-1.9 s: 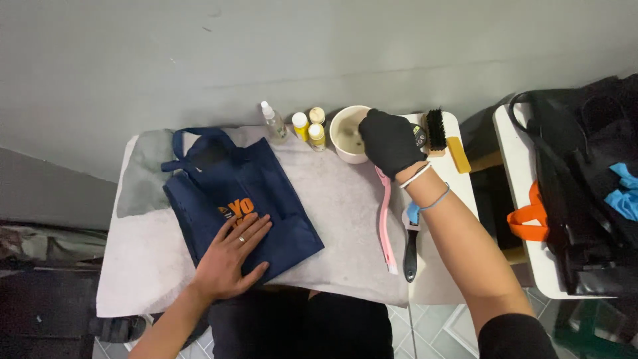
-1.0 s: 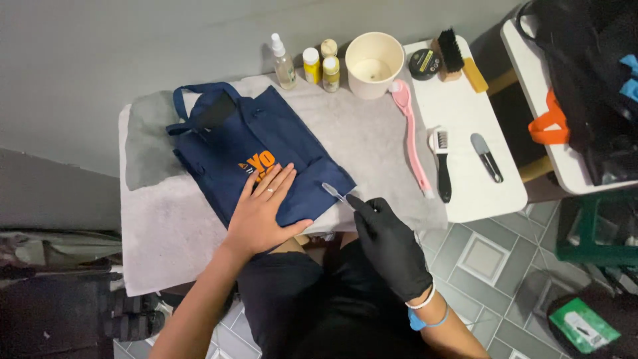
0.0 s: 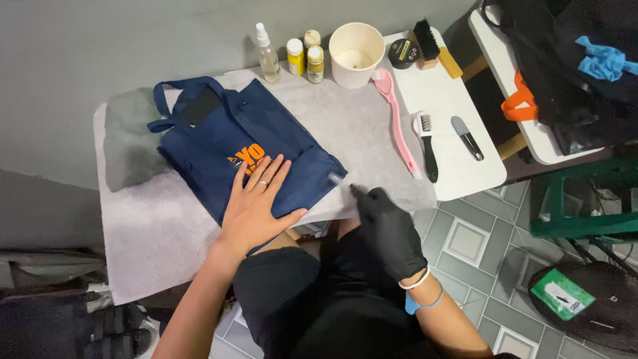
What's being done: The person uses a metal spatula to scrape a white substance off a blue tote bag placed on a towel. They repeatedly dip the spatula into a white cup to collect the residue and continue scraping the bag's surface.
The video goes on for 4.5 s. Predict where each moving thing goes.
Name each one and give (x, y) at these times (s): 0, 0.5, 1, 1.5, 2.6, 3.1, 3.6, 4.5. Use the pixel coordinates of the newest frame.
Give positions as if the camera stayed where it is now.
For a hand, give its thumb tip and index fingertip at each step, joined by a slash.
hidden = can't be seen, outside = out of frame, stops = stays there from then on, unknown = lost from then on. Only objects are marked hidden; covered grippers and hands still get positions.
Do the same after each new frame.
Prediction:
small toothbrush-like scraper with dark handle and silvery head: (351, 187) (345, 188) (335, 168) (330, 165) (328, 174) (337, 184) (339, 187) (334, 179)
left hand: (304, 211)/(291, 163) (319, 188)/(312, 159) (319, 188)/(309, 156) (319, 190)/(308, 153) (319, 190)/(305, 148) (320, 194)/(301, 168) (324, 206)/(300, 167) (326, 209)/(303, 167)
right hand: (356, 216)/(353, 190) (356, 202)/(344, 187) (345, 184)/(334, 166) (340, 180)/(330, 162) (333, 184)/(334, 174) (344, 198)/(342, 190) (347, 199)/(343, 193) (340, 195)/(342, 189)

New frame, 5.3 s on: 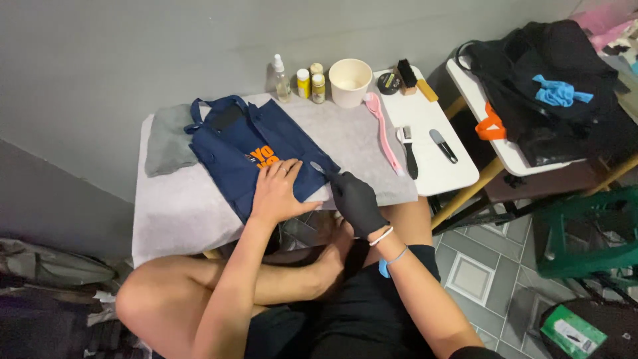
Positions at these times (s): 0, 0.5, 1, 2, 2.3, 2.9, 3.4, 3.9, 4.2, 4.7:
right hand: (332, 183)/(333, 187) (334, 182)/(332, 184) (334, 183)/(335, 184) (334, 185)/(331, 180) (332, 185)/(330, 180) (340, 190)/(335, 179) stops

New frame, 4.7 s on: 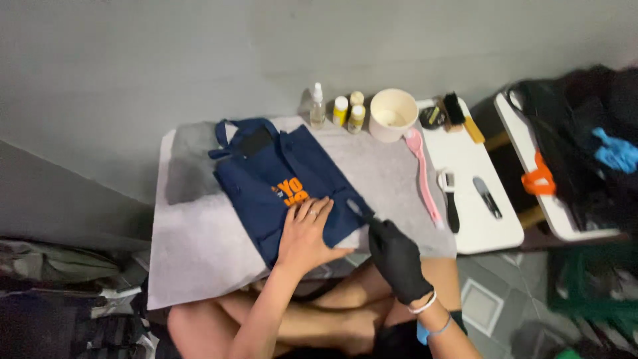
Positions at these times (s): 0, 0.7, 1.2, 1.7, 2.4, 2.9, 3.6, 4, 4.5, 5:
small toothbrush-like scraper with dark handle and silvery head: (366, 215) (357, 225) (352, 225) (356, 229) (398, 171) (389, 113) (363, 224) (355, 230) (345, 230) (346, 215)
left hand: (350, 250)/(333, 204) (343, 250)/(326, 203) (332, 233)/(329, 203) (335, 239)/(330, 202) (335, 240)/(330, 204) (334, 240)/(331, 202) (313, 210)/(316, 203) (314, 210)/(315, 205) (313, 210)/(315, 203) (305, 212)/(315, 201)
right hand: (370, 236)/(368, 219) (364, 238)/(361, 233) (358, 239)/(354, 232) (362, 244)/(359, 240) (392, 173)/(393, 178) (406, 104)/(406, 102) (373, 235)/(366, 223) (361, 243)/(355, 232) (350, 243)/(349, 233) (351, 228)/(345, 214)

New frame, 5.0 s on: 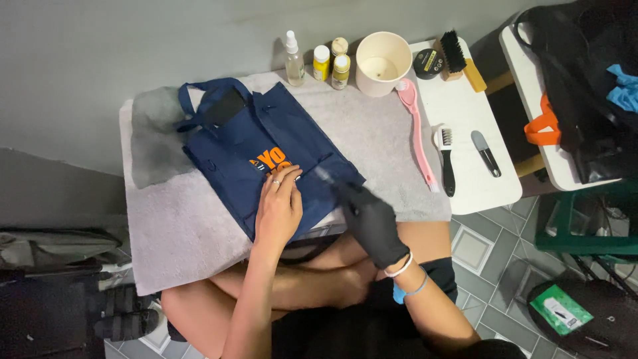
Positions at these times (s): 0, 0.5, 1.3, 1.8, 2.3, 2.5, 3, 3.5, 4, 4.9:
small toothbrush-like scraper with dark handle and silvery head: (337, 184) (343, 175) (355, 181) (357, 176) (345, 194) (348, 201) (345, 214) (343, 222) (340, 214) (331, 203)
right hand: (342, 198)/(336, 184) (348, 190)/(344, 178) (360, 194)/(356, 184) (366, 192)/(357, 177) (351, 208)/(348, 198) (354, 219)/(361, 204) (356, 235)/(352, 225) (352, 236)/(347, 225) (351, 229)/(342, 220) (334, 216)/(332, 207)

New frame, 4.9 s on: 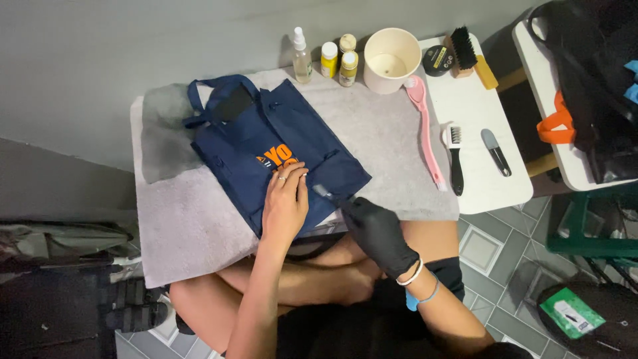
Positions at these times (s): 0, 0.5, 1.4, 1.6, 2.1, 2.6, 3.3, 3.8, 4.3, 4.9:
small toothbrush-like scraper with dark handle and silvery head: (337, 199) (340, 189) (323, 203) (342, 219) (330, 210) (321, 200) (324, 207) (318, 199) (332, 204) (342, 198)
left hand: (302, 178)/(307, 172) (321, 222)/(306, 194) (321, 223)/(301, 191) (324, 223)/(302, 189) (325, 223)/(287, 176) (321, 223)/(288, 177) (327, 223)/(290, 174) (321, 223)/(291, 177) (325, 223)/(292, 178) (326, 224)/(305, 187)
right hand: (340, 213)/(338, 203) (351, 203)/(343, 191) (333, 216)/(324, 206) (354, 239)/(348, 230) (338, 226)/(329, 211) (329, 214)/(323, 204) (334, 220)/(325, 212) (326, 209)/(321, 206) (340, 215)/(333, 207) (350, 215)/(344, 202)

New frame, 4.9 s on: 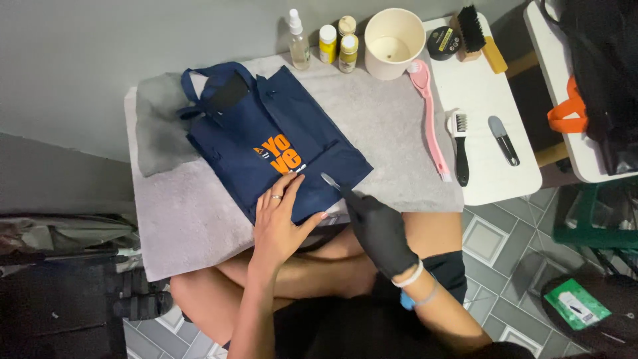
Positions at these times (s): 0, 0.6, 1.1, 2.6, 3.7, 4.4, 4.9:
small toothbrush-like scraper with dark handle and silvery head: (342, 189) (343, 195) (356, 202) (346, 169) (366, 186) (365, 179) (365, 194)
right hand: (351, 206)/(344, 194) (352, 210)/(346, 203) (368, 222)/(361, 207) (353, 188)/(348, 175) (373, 207)/(368, 188) (372, 195)/(371, 191) (374, 217)/(368, 198)

